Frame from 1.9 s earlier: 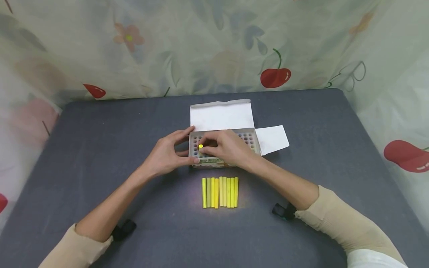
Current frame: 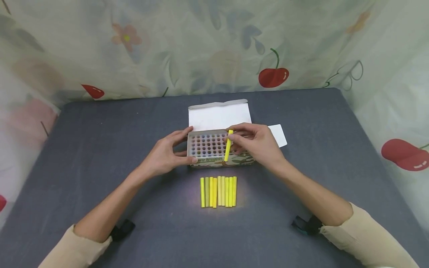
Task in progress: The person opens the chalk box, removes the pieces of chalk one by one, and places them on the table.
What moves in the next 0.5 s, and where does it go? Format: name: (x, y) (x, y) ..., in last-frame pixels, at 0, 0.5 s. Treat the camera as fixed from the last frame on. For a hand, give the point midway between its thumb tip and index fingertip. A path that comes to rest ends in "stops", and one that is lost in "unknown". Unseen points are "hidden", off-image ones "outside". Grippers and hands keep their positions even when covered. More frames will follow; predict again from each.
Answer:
yellow chalk stick: (229, 146) (239, 157)
right hand: (227, 136) (236, 146)

